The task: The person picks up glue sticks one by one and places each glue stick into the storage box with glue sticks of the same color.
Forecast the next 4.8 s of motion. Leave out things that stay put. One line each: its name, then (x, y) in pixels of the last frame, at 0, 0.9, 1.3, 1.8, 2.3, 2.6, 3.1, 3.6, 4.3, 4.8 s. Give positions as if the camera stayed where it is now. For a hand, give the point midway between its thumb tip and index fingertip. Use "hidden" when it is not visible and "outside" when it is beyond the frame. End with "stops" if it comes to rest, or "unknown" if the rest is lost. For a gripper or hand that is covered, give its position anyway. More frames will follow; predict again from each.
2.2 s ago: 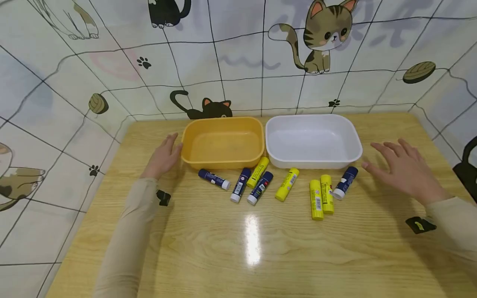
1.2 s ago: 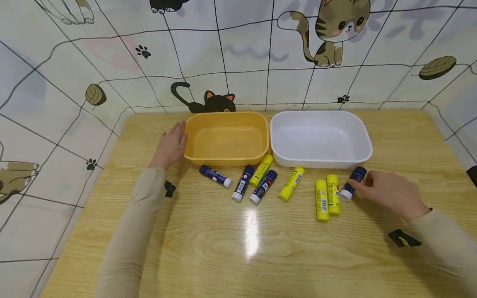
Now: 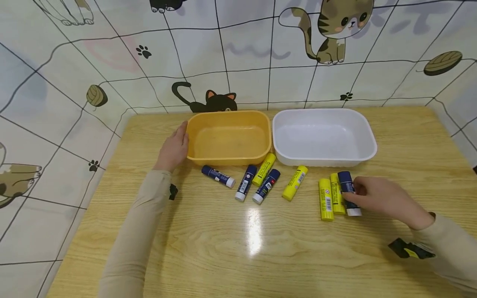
dark blue glue stick: (349, 194) (303, 182) (286, 171) (256, 149) (245, 132) (246, 132) (238, 135) (236, 138) (242, 138) (242, 138)
right hand: (351, 197) (307, 186) (291, 175) (262, 152) (249, 135) (247, 133) (239, 138) (242, 138) (263, 142) (300, 147)

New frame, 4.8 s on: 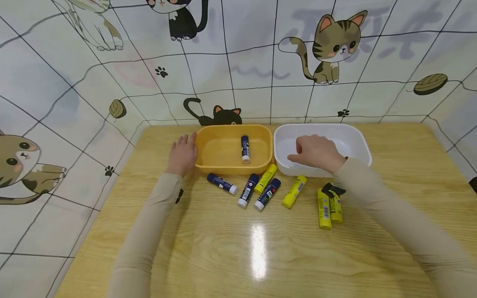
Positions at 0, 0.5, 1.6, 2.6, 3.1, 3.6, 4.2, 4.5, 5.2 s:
yellow glue stick: (335, 204) (335, 204) (334, 202) (342, 201) (339, 199) (343, 193) (344, 169) (341, 157) (332, 144)
right hand: (298, 157) (323, 170) (336, 198) (342, 199) (340, 196) (343, 190) (346, 166) (345, 154) (336, 141)

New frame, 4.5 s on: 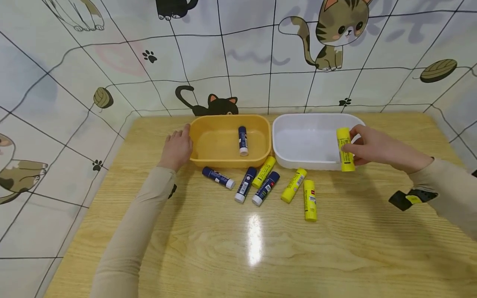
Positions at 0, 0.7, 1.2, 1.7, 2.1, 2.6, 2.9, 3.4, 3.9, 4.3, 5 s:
yellow glue stick: (346, 149) (336, 136) (336, 132) (335, 141) (338, 141) (346, 139) stops
right hand: (348, 146) (338, 132) (336, 131) (335, 140) (339, 139) (339, 134) (337, 137) (336, 143) (325, 151) (321, 165) (313, 197)

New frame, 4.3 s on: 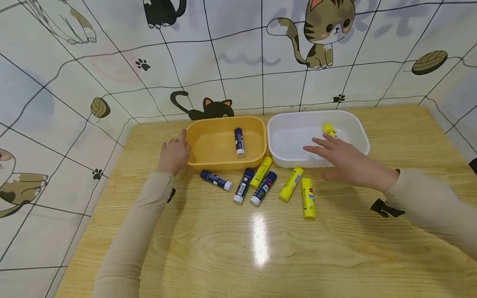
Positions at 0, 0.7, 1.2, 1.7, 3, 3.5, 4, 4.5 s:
yellow glue stick: (309, 199) (309, 199) (308, 203) (308, 203) (324, 186) (328, 161) (326, 143) (318, 142)
right hand: (316, 162) (310, 194) (307, 202) (305, 204) (330, 185) (335, 161) (334, 146) (327, 146)

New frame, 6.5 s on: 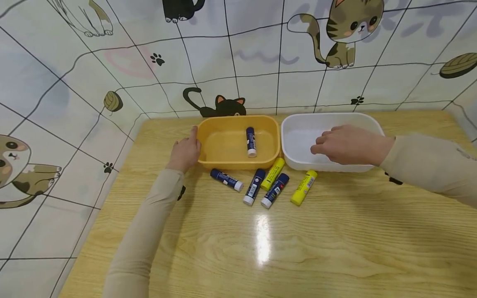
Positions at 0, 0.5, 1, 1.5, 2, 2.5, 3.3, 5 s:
yellow glue stick: (304, 187) (304, 187) (304, 187) (301, 192) (300, 191) (300, 193) (312, 176) (330, 134)
right hand: (327, 156) (316, 169) (312, 181) (307, 192) (303, 189) (305, 195) (319, 179) (330, 133)

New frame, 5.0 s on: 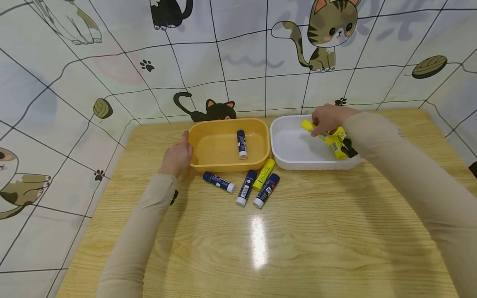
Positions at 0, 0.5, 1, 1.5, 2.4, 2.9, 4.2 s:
yellow glue stick: (316, 132) (324, 137) (325, 142) (324, 147) (316, 143) stops
right hand: (316, 133) (325, 137) (325, 140) (324, 138) (311, 132) (299, 143) (274, 186)

